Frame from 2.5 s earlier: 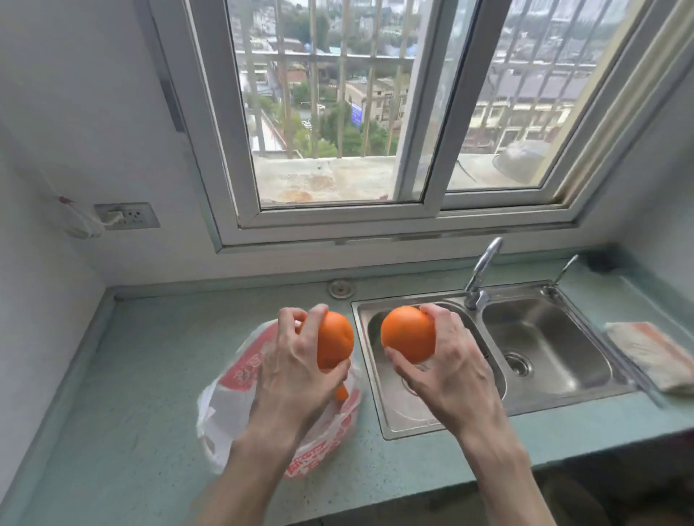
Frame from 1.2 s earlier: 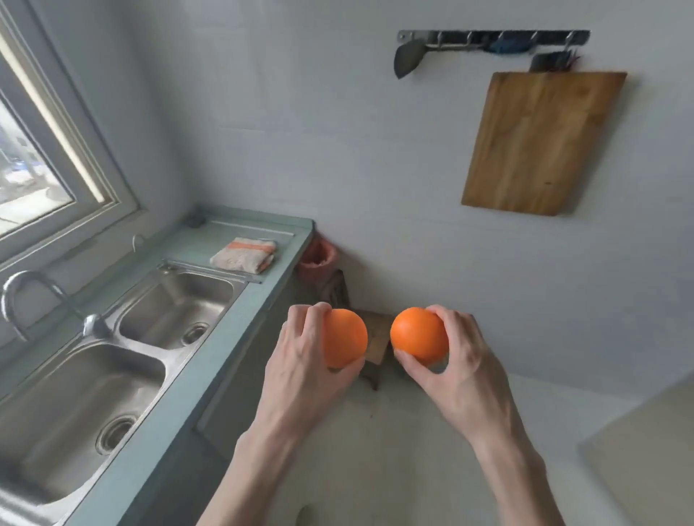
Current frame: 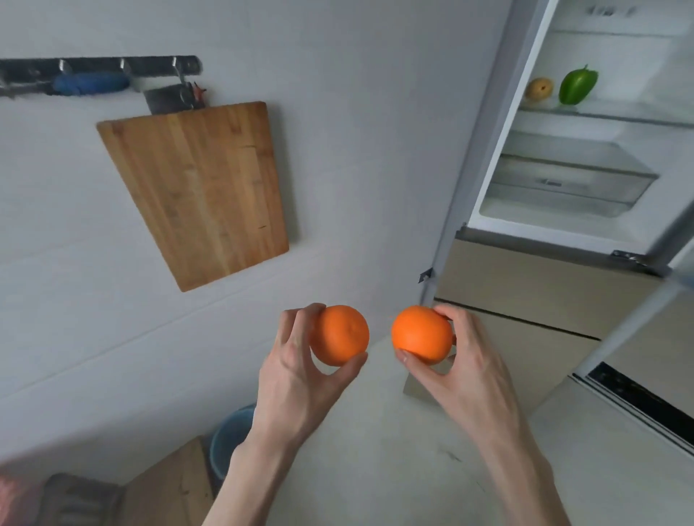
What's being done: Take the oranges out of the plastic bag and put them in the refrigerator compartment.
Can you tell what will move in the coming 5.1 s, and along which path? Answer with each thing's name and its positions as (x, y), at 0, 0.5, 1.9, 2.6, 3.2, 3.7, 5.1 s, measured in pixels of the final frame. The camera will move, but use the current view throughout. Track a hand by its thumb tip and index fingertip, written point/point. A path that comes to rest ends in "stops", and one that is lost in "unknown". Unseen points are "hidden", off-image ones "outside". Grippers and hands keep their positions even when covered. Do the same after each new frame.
orange: (338, 334) (462, 285) (559, 169) (548, 141) (546, 136) (544, 137) (551, 137)
orange: (422, 335) (533, 298) (613, 179) (594, 142) (581, 146) stops
left hand: (364, 358)/(328, 310) (480, 307)/(458, 262) (574, 182)/(554, 157) (560, 150)/(542, 134) (554, 146)/(545, 127) (552, 148)/(540, 129) (553, 148)/(540, 124)
right hand: (402, 358)/(432, 314) (513, 311)/(546, 281) (596, 187)/(625, 169) (578, 151)/(605, 134) (568, 154)/(592, 135) (567, 149)/(590, 132) (574, 144)/(598, 133)

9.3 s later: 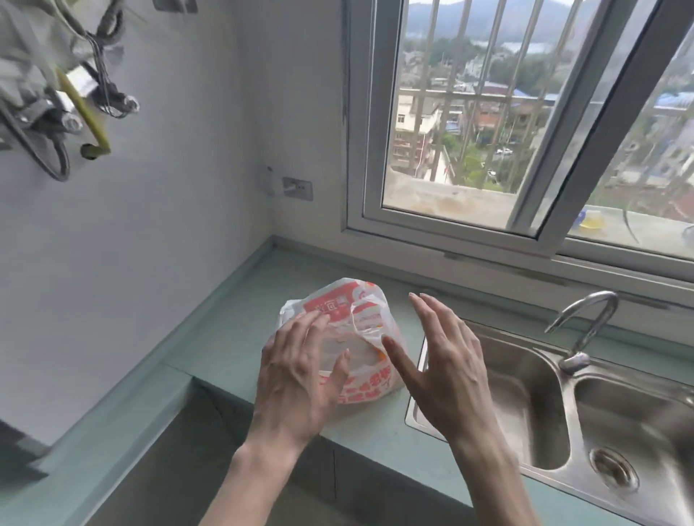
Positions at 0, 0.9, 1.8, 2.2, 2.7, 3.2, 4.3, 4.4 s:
orange: hidden hidden hidden (383, 315) (386, 315) (394, 323) (375, 328) (367, 326)
orange: hidden (371, 305) (371, 305) (371, 305) (378, 311) (388, 325) (375, 325) (371, 320)
white plastic bag with red print: (342, 339) (342, 339) (347, 346) (372, 343) (358, 344) (377, 351) (367, 340) (367, 340)
left hand: (345, 349)/(325, 316) (323, 298)/(317, 283) (367, 310)/(368, 312) (375, 307)/(386, 296) (376, 311)/(387, 305) (386, 319)/(400, 315) (368, 336)/(386, 322) (361, 337)/(379, 320)
right hand: (389, 337)/(415, 296) (329, 325)/(332, 314) (371, 319)/(379, 312) (401, 326)/(425, 312) (377, 330)/(395, 317) (397, 339)/(414, 328) (372, 349)/(393, 338) (367, 346)/(391, 330)

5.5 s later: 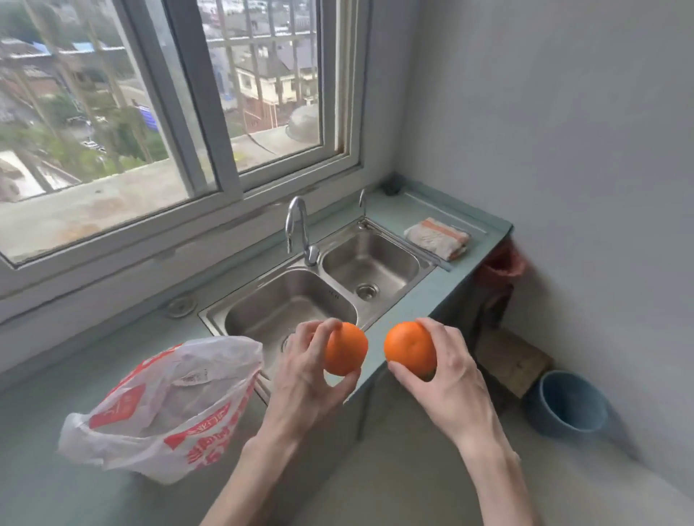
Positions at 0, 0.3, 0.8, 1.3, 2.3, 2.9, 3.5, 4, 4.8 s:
orange: (342, 348) (474, 367) outside outside outside hidden hidden hidden hidden
orange: (411, 348) (555, 386) outside outside hidden hidden hidden hidden hidden
left hand: (357, 374)/(343, 327) (490, 396)/(478, 343) outside outside outside unknown
right hand: (391, 366)/(414, 322) (528, 399)/(560, 356) outside outside unknown

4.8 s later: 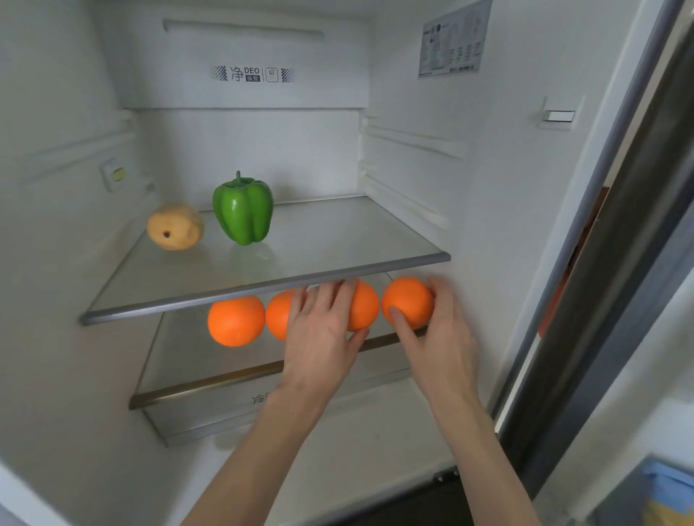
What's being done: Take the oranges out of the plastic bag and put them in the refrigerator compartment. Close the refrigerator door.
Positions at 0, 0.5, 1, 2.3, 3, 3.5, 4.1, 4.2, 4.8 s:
left hand: (361, 330)/(348, 281) (359, 327)/(349, 274) (360, 324)/(347, 278) (378, 502)/(330, 436) outside unknown
right hand: (393, 310)/(426, 280) (387, 307)/(413, 278) (382, 313)/(413, 280) (436, 481)/(445, 398) outside unknown

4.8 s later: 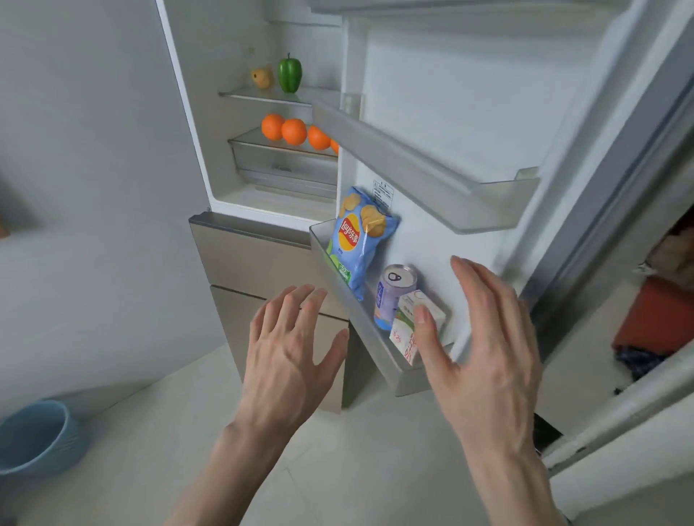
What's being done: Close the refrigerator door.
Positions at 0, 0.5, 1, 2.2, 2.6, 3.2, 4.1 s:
refrigerator door: (461, 152) (475, 150) (449, 152) (251, 129) (245, 113) (257, 126) (308, 122)
left hand: (339, 330)/(322, 295) (416, 325)/(397, 282) (373, 331)/(350, 282) (169, 267)/(75, 203) (148, 219)/(73, 159) (151, 180)/(103, 133) (209, 158)/(183, 123)
right hand: (433, 301)/(463, 265) (584, 262)/(657, 234) (519, 318)/(535, 275) (189, 260)/(197, 203) (187, 214)/(192, 164) (193, 182)/(197, 142) (234, 164)/(239, 128)

